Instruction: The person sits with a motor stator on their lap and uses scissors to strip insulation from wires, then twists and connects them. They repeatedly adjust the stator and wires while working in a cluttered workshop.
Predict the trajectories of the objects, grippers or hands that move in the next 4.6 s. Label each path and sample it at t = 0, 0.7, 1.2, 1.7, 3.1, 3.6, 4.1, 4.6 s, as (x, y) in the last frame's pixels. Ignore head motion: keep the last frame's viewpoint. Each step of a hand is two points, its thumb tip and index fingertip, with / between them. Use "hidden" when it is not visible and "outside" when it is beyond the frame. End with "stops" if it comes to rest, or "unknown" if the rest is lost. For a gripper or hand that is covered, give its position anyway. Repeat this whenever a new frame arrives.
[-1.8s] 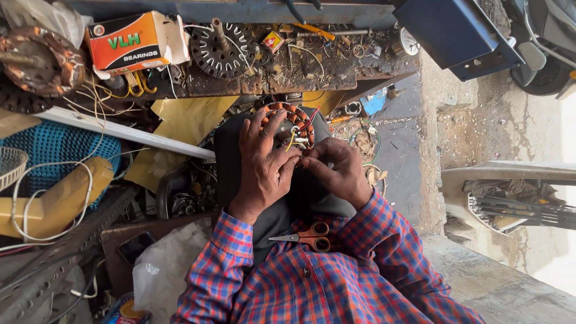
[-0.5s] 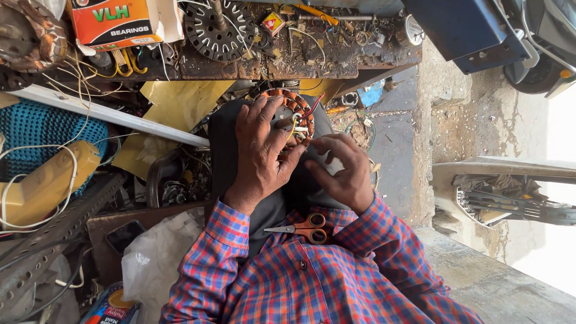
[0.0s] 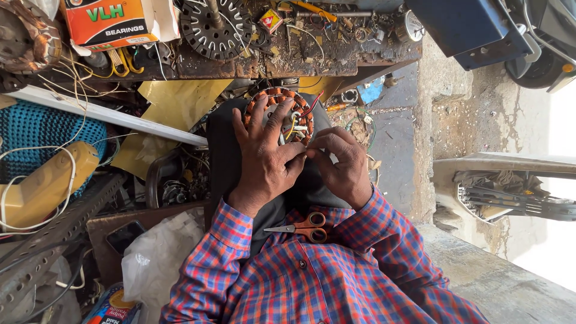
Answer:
left hand: (304, 154)/(301, 151) (300, 147)/(301, 139) (305, 146)/(306, 140) (306, 147)/(301, 147) (302, 146)/(298, 143) (304, 144)/(303, 142) (298, 145)/(297, 140) (298, 144)/(294, 143)
right hand: (308, 151)/(312, 144) (321, 146)/(322, 142) (320, 134)/(320, 135) (320, 126)/(319, 129) (321, 144)/(320, 132) (319, 137)/(318, 148) (311, 149)/(308, 143) (312, 139)/(312, 139)

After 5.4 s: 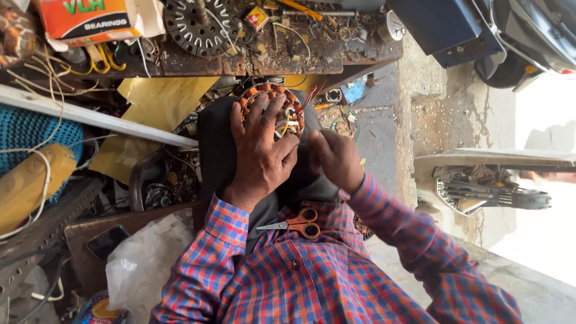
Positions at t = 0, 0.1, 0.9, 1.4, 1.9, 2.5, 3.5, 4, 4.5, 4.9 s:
left hand: (296, 141)/(292, 140) (293, 144)/(290, 140) (291, 143)/(293, 134) (295, 143)/(291, 138) (309, 146)/(307, 146) (300, 143)/(294, 144) (298, 149)/(295, 149) stops
right hand: (311, 133)/(309, 142) (311, 143)/(310, 131) (302, 142)/(304, 136) (301, 134)/(314, 147) (326, 140)/(328, 146) (310, 146)/(305, 143) (311, 153)/(310, 142) (317, 147)/(316, 144) (304, 194)/(299, 184) (295, 244)/(285, 224)

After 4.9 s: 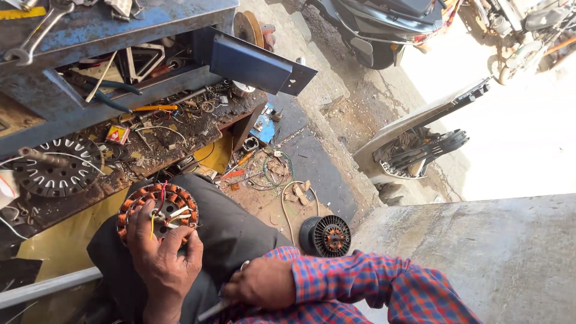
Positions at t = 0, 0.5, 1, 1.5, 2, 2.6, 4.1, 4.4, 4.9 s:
copper-wound motor stator with lead wires: (158, 218) (162, 211) (163, 210) (164, 210) (156, 214) (154, 210) (160, 210) (159, 209) (147, 210)
orange-handled scissors: (227, 303) (239, 259) (228, 245) (227, 242) (222, 244) (210, 288) hidden hidden hidden
left hand: (193, 232)/(188, 230) (188, 227)/(182, 227) (192, 224)/(186, 225) (193, 225)/(186, 226) (183, 233)/(178, 235) (55, 290)/(55, 289) outside outside (30, 224)/(13, 225)
right hand: (246, 310)/(228, 297) (258, 275)/(235, 265) (250, 256)/(224, 245) (248, 252)/(225, 244) (241, 254)/(219, 243) (235, 273)/(215, 260) (170, 215)/(175, 205) (169, 215)/(173, 205) (169, 214)/(164, 186)

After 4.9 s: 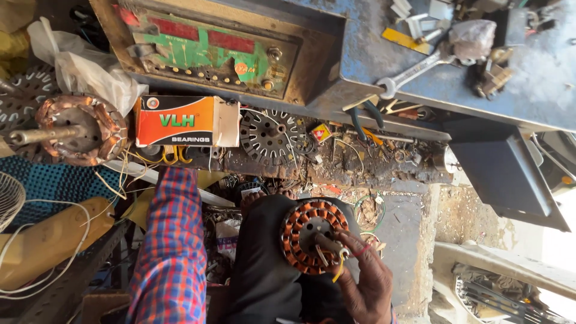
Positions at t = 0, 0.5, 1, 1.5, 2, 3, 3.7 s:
copper-wound motor stator with lead wires: (315, 237) (310, 250) (301, 254) (311, 265) (312, 261) (323, 250) (322, 238)
left hand: (200, 134)/(191, 126) (221, 222)/(218, 214) outside/(291, 323) (396, 177)/(390, 64) unknown
right hand: (336, 266)/(346, 233) (328, 290)/(335, 277) (327, 292)/(331, 289) (317, 322)/(349, 277) outside/(344, 277) (334, 294)/(357, 264) (332, 276)/(354, 245)

